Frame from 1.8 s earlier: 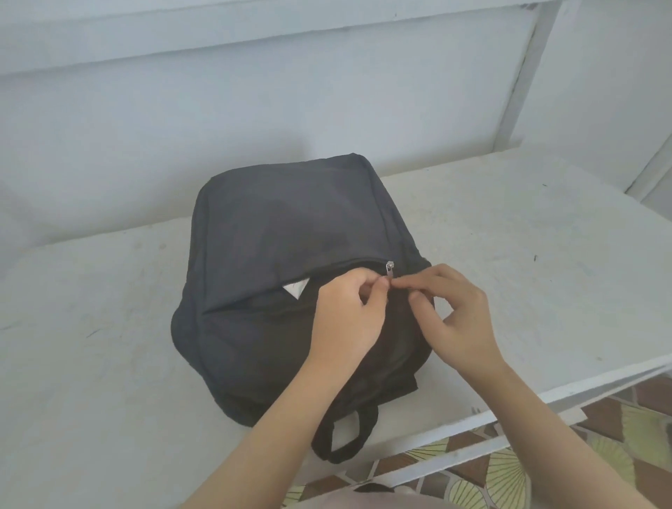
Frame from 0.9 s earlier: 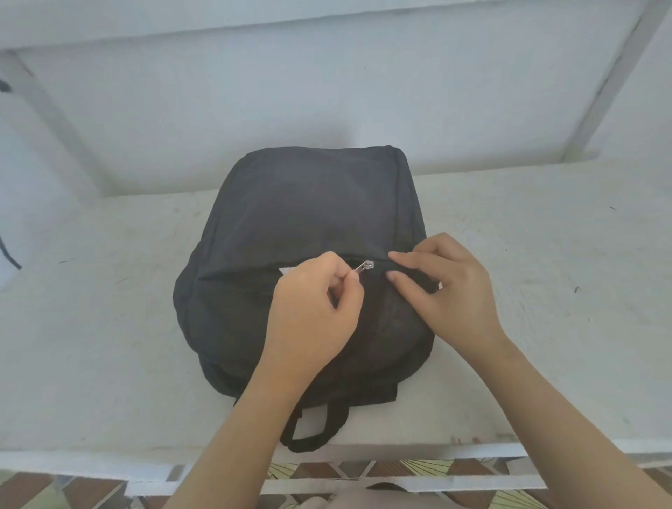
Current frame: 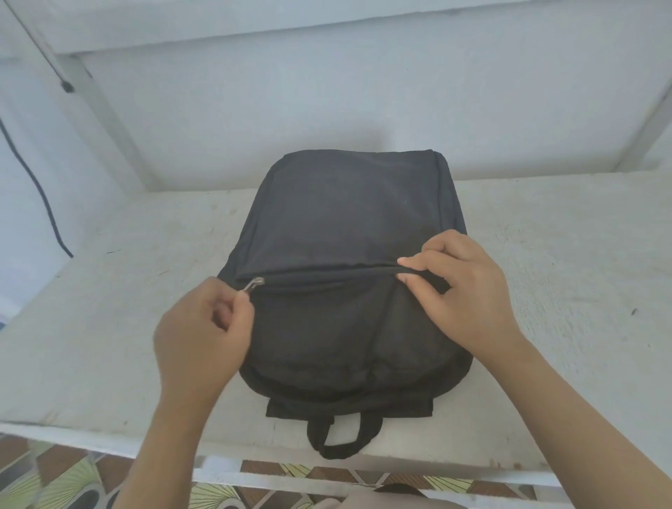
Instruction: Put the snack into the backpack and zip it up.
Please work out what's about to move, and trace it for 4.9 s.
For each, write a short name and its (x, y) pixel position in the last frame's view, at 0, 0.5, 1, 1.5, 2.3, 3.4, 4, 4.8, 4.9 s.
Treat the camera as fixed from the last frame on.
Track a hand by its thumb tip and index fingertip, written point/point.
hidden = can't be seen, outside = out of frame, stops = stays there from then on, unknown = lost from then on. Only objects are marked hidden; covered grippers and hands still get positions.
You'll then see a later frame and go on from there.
black backpack: (349, 281) (348, 284) (351, 284) (350, 284) (340, 290) (330, 295) (329, 298) (325, 305) (321, 306)
left hand: (239, 296)/(239, 317) (225, 279)/(223, 290) (361, 272)/(362, 239) (366, 296)/(364, 250) (352, 327)/(355, 294) (384, 436)/(377, 457) (300, 454)/(285, 476) (202, 401)/(185, 424) (199, 401)/(181, 420)
right hand: (403, 266)/(403, 261) (409, 272)/(405, 261) (498, 302)/(476, 269) (499, 304)/(514, 326) (424, 445)/(424, 455) (398, 401)/(391, 362) (400, 411)/(384, 387) (322, 404)/(323, 377) (291, 406)/(296, 369)

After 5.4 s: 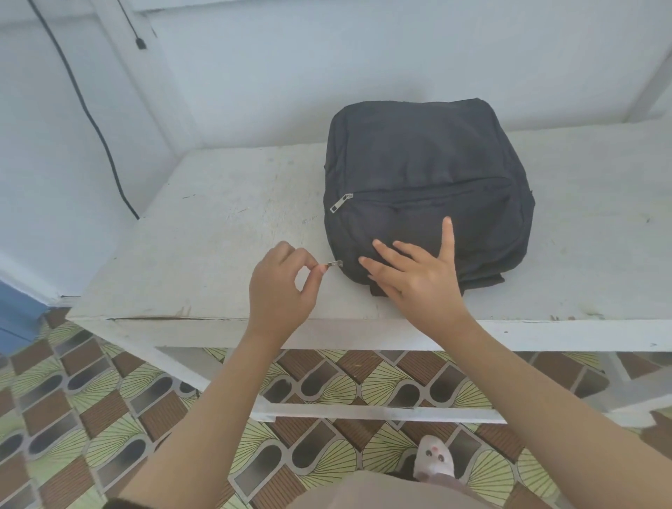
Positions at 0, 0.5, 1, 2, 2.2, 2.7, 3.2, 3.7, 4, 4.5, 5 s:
black backpack: (426, 195) (424, 193) (421, 193) (423, 196) (423, 198) (436, 162) (489, 29) (454, 9) (435, 14) (418, 41) (419, 32)
left hand: (320, 262)/(311, 270) (308, 244)/(302, 253) (295, 213)/(291, 219) (383, 302)/(408, 252) (379, 293)/(408, 245) (415, 272)/(421, 218) outside outside outside (405, 54)/(395, 3) (397, 71)/(380, 19)
right hand: (378, 263)/(369, 253) (373, 260)/(361, 241) (385, 258)/(353, 234) (481, 287)/(484, 236) (493, 272)/(483, 234) (518, 216)/(472, 205) outside outside outside (449, 47)/(454, 14) (455, 64)/(467, 18)

